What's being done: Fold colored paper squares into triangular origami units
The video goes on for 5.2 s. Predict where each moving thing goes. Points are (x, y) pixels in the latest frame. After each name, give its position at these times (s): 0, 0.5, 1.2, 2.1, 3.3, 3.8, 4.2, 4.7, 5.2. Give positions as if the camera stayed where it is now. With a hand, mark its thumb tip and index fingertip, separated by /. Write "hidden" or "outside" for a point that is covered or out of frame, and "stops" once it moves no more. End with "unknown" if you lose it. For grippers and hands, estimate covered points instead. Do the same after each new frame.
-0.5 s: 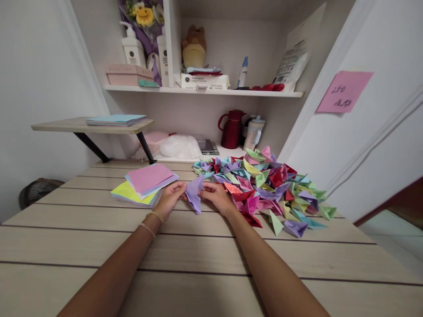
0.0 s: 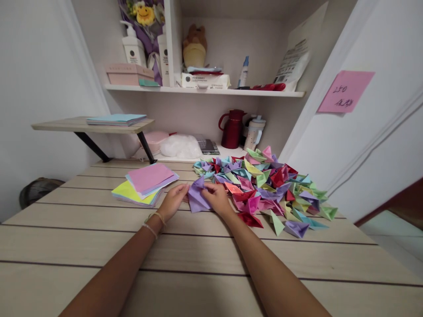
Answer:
folded lavender paper origami: (198, 196) (190, 197) (194, 193) (193, 190) (193, 192) (187, 187) (189, 189) (196, 189) (196, 189)
left hand: (192, 188)/(195, 189) (189, 187)/(186, 184) (191, 187)/(192, 187) (194, 193)/(192, 184) (191, 187)/(189, 191) (192, 187)/(190, 185) (194, 190)/(192, 188) (192, 192)/(194, 182) (197, 193)/(198, 183)

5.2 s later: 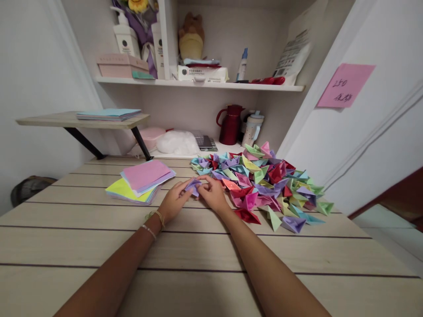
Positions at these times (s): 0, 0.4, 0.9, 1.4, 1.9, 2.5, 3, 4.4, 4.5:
left hand: (193, 191)/(195, 180) (190, 187)/(191, 185) (189, 187)/(187, 184) (191, 189)/(188, 183) (192, 191)/(190, 181) (191, 186)/(191, 185) (191, 191)/(184, 177) (193, 192)/(191, 183) (190, 186)/(189, 184)

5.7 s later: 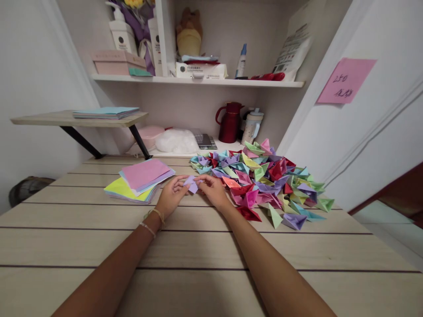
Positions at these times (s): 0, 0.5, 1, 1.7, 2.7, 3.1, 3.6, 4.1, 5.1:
left hand: (191, 186)/(189, 178) (195, 191)/(193, 186) (191, 185)/(187, 185) (192, 185)/(191, 182) (190, 185)/(189, 181) (190, 185)/(188, 183) (191, 186)/(190, 183) (187, 182)/(186, 179) (192, 189)/(189, 187)
right hand: (197, 184)/(194, 182) (199, 186)/(196, 183) (196, 181)/(195, 184) (195, 183)/(194, 184) (195, 184)/(197, 184) (194, 185)/(194, 184) (195, 188)/(193, 180) (195, 190)/(185, 179) (193, 189)/(192, 184)

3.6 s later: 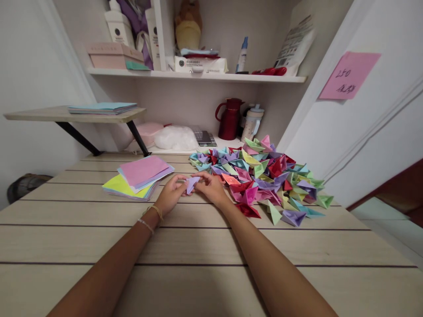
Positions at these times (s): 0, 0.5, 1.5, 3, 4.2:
right hand: (194, 185)/(192, 177) (195, 187)/(184, 176) (193, 186)/(191, 182) (190, 189)/(191, 189) (194, 182)/(193, 183)

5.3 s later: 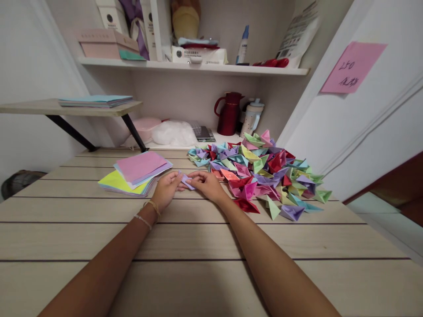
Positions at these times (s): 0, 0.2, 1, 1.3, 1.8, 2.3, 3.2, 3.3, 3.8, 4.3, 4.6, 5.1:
folded lavender paper origami: (187, 181) (187, 180) (204, 162) (203, 169) (198, 168) (198, 168) (198, 168) (198, 168) (198, 168) hidden hidden hidden
pink paper square: (141, 166) (141, 166) (141, 166) (141, 166) (141, 166) (141, 166) (150, 163) (157, 164) (171, 161) (190, 159) (196, 158) (206, 157)
lavender paper square: hidden hidden hidden hidden hidden hidden hidden hidden hidden (180, 170) (188, 163) (184, 164)
light blue paper square: hidden hidden hidden hidden hidden hidden hidden (134, 164) (150, 163) (148, 167) stops
left hand: (187, 176)/(186, 180) (189, 178)/(187, 180) (194, 187)/(192, 182) (194, 188)/(194, 185) (194, 188)/(194, 186) (193, 187)/(193, 186) (167, 180)/(161, 172) (168, 179)/(166, 175) (171, 173)/(172, 169) (177, 173)/(167, 159) (182, 173)/(170, 159) (176, 169)/(176, 171)
right hand: (188, 182)/(187, 179) (189, 182)/(189, 178) (208, 168)/(208, 161) (209, 170)/(208, 161) (212, 173)/(212, 169) (213, 172)/(210, 168) (208, 171)/(202, 171) (208, 171)/(202, 171) (201, 175)/(201, 161) (206, 174)/(202, 166) (201, 169)/(200, 168) (204, 166)/(203, 168)

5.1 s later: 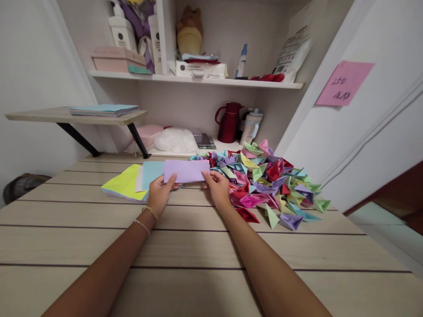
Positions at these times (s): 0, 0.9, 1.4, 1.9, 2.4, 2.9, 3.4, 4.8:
pink paper square: (207, 165) (198, 163) (195, 167) (183, 170) (183, 170) (186, 171) (184, 174) (188, 182)
lavender paper square: (186, 171) (143, 171) (141, 177) stops
left hand: (178, 175)/(177, 177) (158, 175)/(135, 168) (185, 181)/(174, 166) (174, 175)/(159, 173) (188, 184)/(188, 175) (180, 183)/(177, 168) (189, 189)/(188, 175) (177, 176)/(183, 176)
right hand: (204, 173)/(204, 175) (214, 170)/(212, 172) (212, 172)/(211, 173) (202, 181)/(200, 174) (193, 190)/(187, 180) (190, 190)/(188, 185) (190, 190)/(189, 182) (191, 190)/(193, 171)

